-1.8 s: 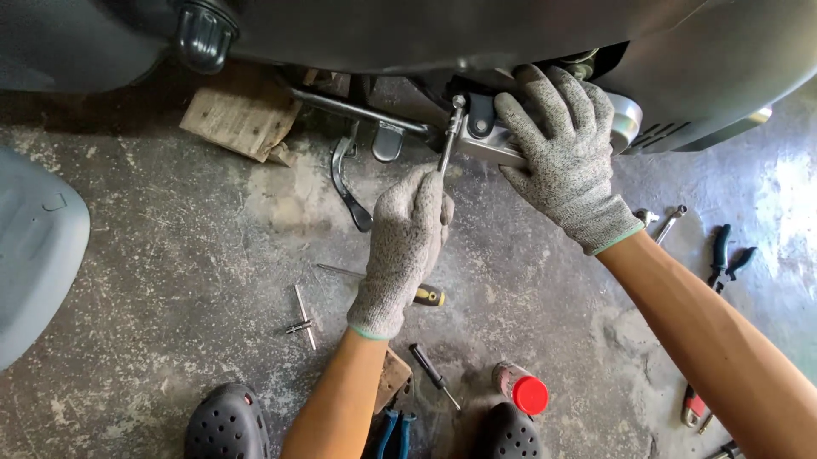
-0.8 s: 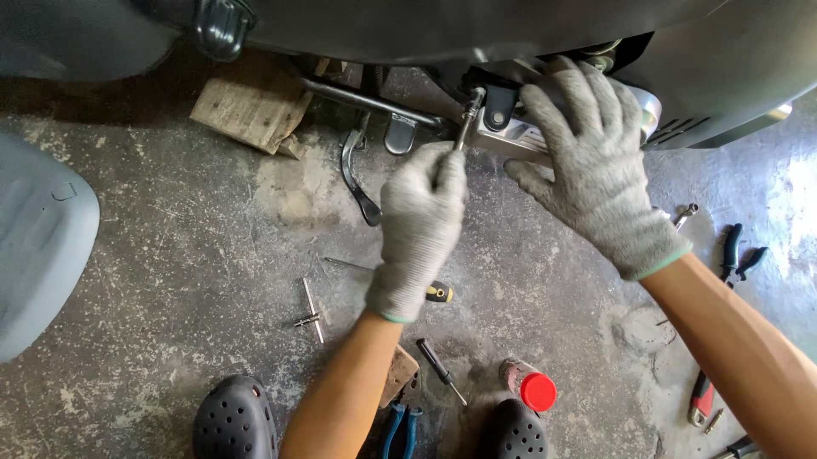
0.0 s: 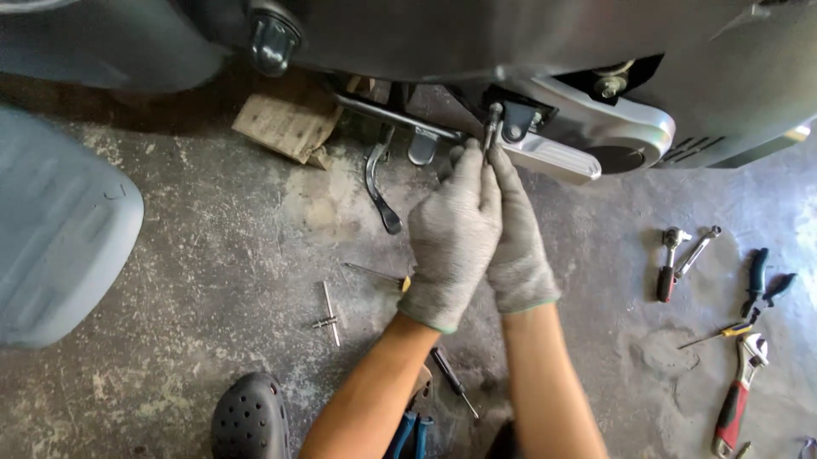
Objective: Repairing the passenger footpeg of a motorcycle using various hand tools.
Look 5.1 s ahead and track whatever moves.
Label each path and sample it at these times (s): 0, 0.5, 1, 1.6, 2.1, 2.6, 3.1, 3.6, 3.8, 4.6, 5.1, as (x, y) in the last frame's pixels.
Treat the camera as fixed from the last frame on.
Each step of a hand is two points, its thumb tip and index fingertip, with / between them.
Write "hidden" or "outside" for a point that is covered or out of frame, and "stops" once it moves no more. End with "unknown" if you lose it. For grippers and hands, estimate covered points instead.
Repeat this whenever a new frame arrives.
chrome socket extension bar: (489, 138) (483, 140) (482, 144) (486, 138) (492, 124) (487, 149) (490, 152) (500, 158) (501, 160) (510, 157) (493, 165)
silver hex bolt: (495, 108) (496, 103) (491, 109) (494, 103) (498, 101) (501, 104) (502, 99) (506, 113) (507, 114) (512, 114) (495, 127)
left hand: (487, 167)/(479, 146) (474, 160)/(480, 156) (472, 156)/(486, 163) (489, 155)/(492, 149) (490, 151)/(473, 129) (484, 190)/(486, 219) (461, 182)/(477, 212) (504, 206)/(485, 216) (484, 182)/(494, 211) (491, 188)/(498, 230) (483, 203)/(481, 238)
right hand: (499, 153)/(474, 149) (496, 154)/(476, 153) (527, 157)/(494, 152) (538, 175)/(509, 164) (499, 134)/(482, 132) (503, 139)/(474, 143) (506, 143)/(470, 149) (506, 155)/(484, 166) (509, 160)/(487, 163) (517, 171)/(491, 168) (487, 176)/(468, 178)

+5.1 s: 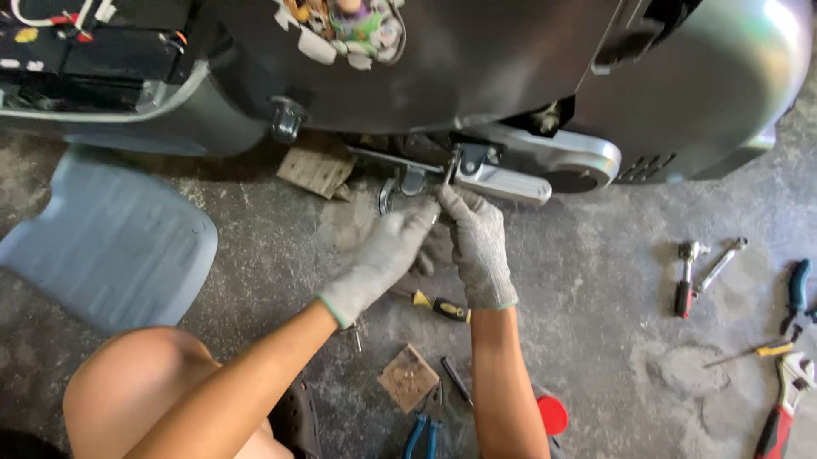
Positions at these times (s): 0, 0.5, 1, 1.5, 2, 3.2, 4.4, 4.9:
chrome socket extension bar: (448, 179) (447, 179) (450, 179) (445, 181) (451, 184) (483, 190) (483, 190) (471, 260)
silver ring wrench: (720, 265) (720, 265) (720, 265) (720, 265) (720, 265) (720, 265) (720, 265) (724, 308)
small metal sliding T-handle: (355, 337) (355, 337) (355, 337) (355, 337) (357, 320) (406, 317) (398, 318) (398, 318)
left hand: (431, 207)/(438, 234) (443, 217)/(432, 230) (443, 207)/(445, 234) (441, 223)/(432, 224) (376, 324)/(352, 331) (402, 321)/(392, 312) (435, 266)/(435, 257) (467, 273)/(471, 283)
right hand: (448, 187)/(438, 190) (446, 188)/(429, 190) (454, 187)/(440, 189) (445, 184)/(432, 190) (461, 183)/(446, 182) (507, 250)/(477, 236) (731, 276)/(737, 296) (725, 319)/(726, 323)

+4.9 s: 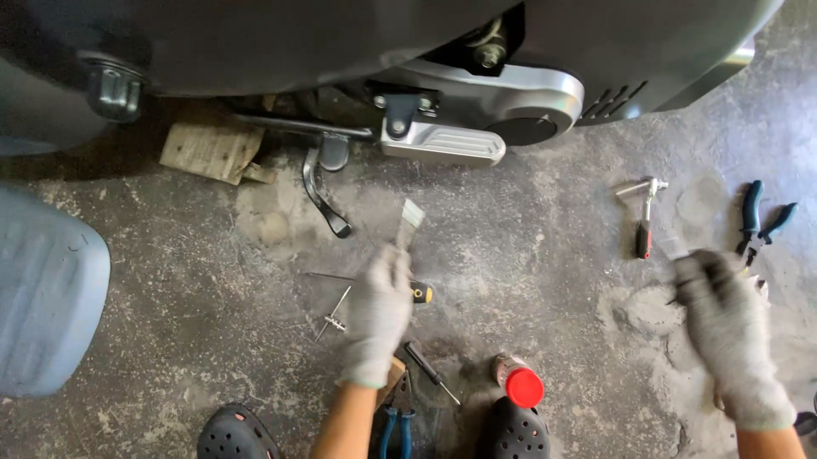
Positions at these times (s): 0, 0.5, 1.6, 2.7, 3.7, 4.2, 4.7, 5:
chrome socket extension bar: (405, 236) hidden (447, 275) stops
silver ring wrench: (674, 255) (453, 268) (444, 139) (414, 139) (397, 118) (357, 98) (412, 13) (409, 82)
silver hex bolt: (379, 101) (379, 101) (415, 105) (427, 100) (429, 93) (411, 89) (407, 90) (404, 90)
left hand: (403, 251)/(409, 261) (397, 261)/(422, 252) (410, 151)/(425, 165) (375, 162)/(352, 149) (348, 132)/(335, 132) (270, 95)/(278, 103) (399, 34)/(389, 18) (368, 11)/outside
right hand: (675, 267)/(676, 270) (445, 288)/(448, 260) (450, 178)/(457, 122) (422, 219)/(430, 182) (388, 201)/(386, 115) (356, 192)/(364, 102) (398, 220)/(408, 202) (448, 280)/(443, 222)

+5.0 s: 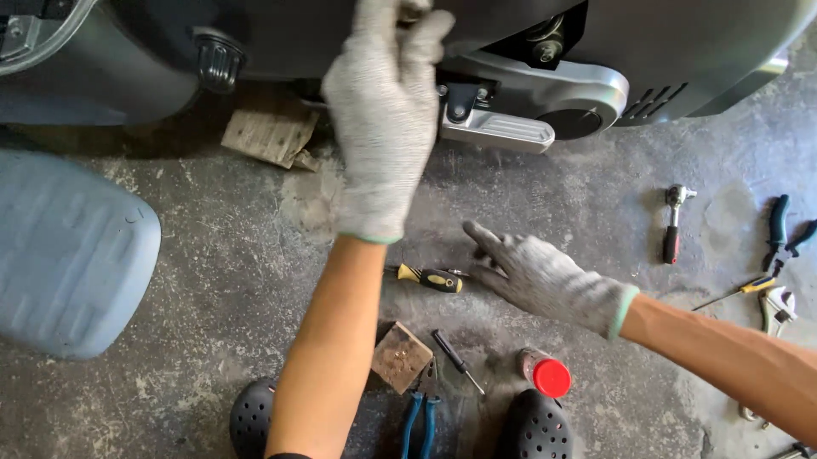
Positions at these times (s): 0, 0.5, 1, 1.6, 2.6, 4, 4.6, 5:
chrome socket extension bar: (463, 274) (463, 274) (463, 274) (463, 274) (466, 263) (412, 130) (419, 111) (421, 106)
silver ring wrench: (418, 93) (414, 143) (445, 138) (435, 137) hidden (326, 312) stops
silver hex bolt: (442, 91) (442, 91) (465, 92) (459, 99) hidden (424, 86) (430, 75) (430, 77)
left hand: (434, 12)/outside (382, 174)/(384, 169) (421, 171)/(436, 169) (406, 170)/(419, 162) (343, 263)/(335, 258) (397, 154)/(417, 165) (417, 147)/(434, 162) (419, 142)/(428, 165)
right hand: (473, 273)/(468, 217) (447, 218)/(450, 148) (435, 193)/(449, 144) (431, 192)/(437, 138) (474, 280)/(477, 260) (449, 146)/(439, 164) (429, 121)/(423, 139) (427, 117)/(421, 127)

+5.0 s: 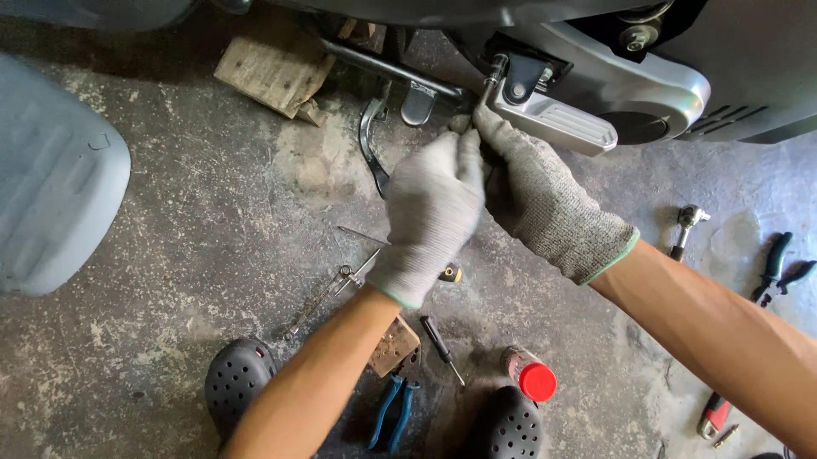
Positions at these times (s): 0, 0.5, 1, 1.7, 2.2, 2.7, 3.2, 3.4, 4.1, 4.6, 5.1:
chrome socket extension bar: (486, 94) (471, 110) (478, 123) (480, 134) (472, 269) (529, 259) (527, 248) (522, 254) stops
silver ring wrench: (319, 302) (319, 302) (319, 302) (319, 302) (319, 302) (324, 289) (479, 125) (474, 124) (427, 144) (438, 111) (463, 112)
black side kickstand: (393, 69) (393, 69) (388, 80) (237, 104) stops
silver hex bolt: (500, 59) (488, 64) (502, 70) (504, 77) (504, 77) (504, 77) (504, 77) (500, 90) (497, 85) stops
left hand: (472, 137)/(474, 166) (444, 149)/(457, 187) (472, 163)/(451, 184) (474, 174)/(469, 199) (454, 295)/(461, 302) (327, 292)/(312, 286) (485, 139)/(488, 124) (478, 137)/(481, 121) (399, 145)/(427, 152) (418, 134)/(437, 125) (454, 129)/(457, 119)
right hand: (489, 109)/(476, 119) (466, 121)/(441, 132) (451, 132)/(468, 125) (444, 218)/(438, 212) (475, 265)/(462, 262) (527, 263)/(544, 263) (520, 283)/(528, 240) (516, 288)/(538, 237) (516, 284)/(536, 247) (515, 285)/(532, 247) (515, 269)/(519, 250)

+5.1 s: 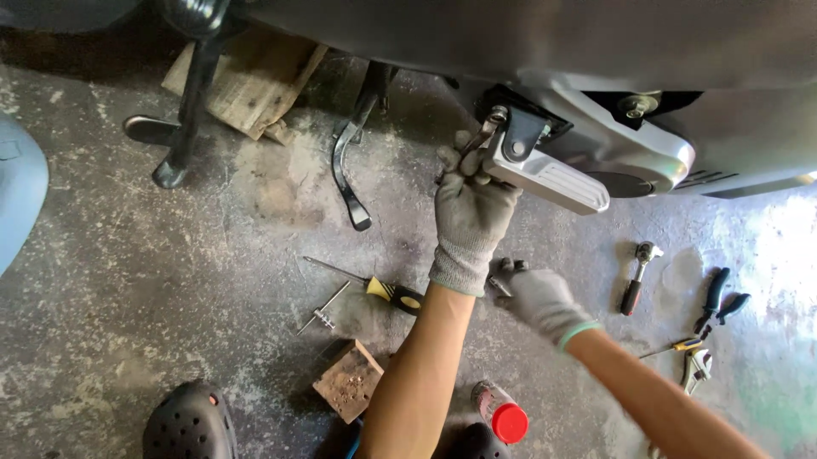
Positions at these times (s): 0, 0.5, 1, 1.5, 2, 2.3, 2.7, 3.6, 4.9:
chrome socket extension bar: (502, 287) (517, 301) stops
silver ring wrench: (468, 149) (477, 139) (469, 137) (449, 124) (432, 157) (475, 170) (442, 136) (474, 162) (432, 110)
silver hex bolt: (498, 113) (505, 97) (504, 96) (513, 119) (512, 117) (508, 122) (501, 118) (498, 112) (493, 127)
left hand: (449, 158)/(452, 147) (458, 132)/(473, 146) (466, 156)/(470, 125) (429, 126)/(411, 123) (433, 164)/(413, 182) (464, 171)/(468, 195) (443, 128)/(430, 150) (467, 167)/(471, 190) (410, 132)/(373, 141)
right hand: (496, 297)/(500, 275) (487, 151)/(482, 154) (504, 166)/(498, 136) (536, 230)/(573, 171) (546, 215)/(571, 158) (540, 214)/(567, 154) (537, 213)/(561, 151) (534, 211)/(558, 149) (530, 216)/(556, 160)

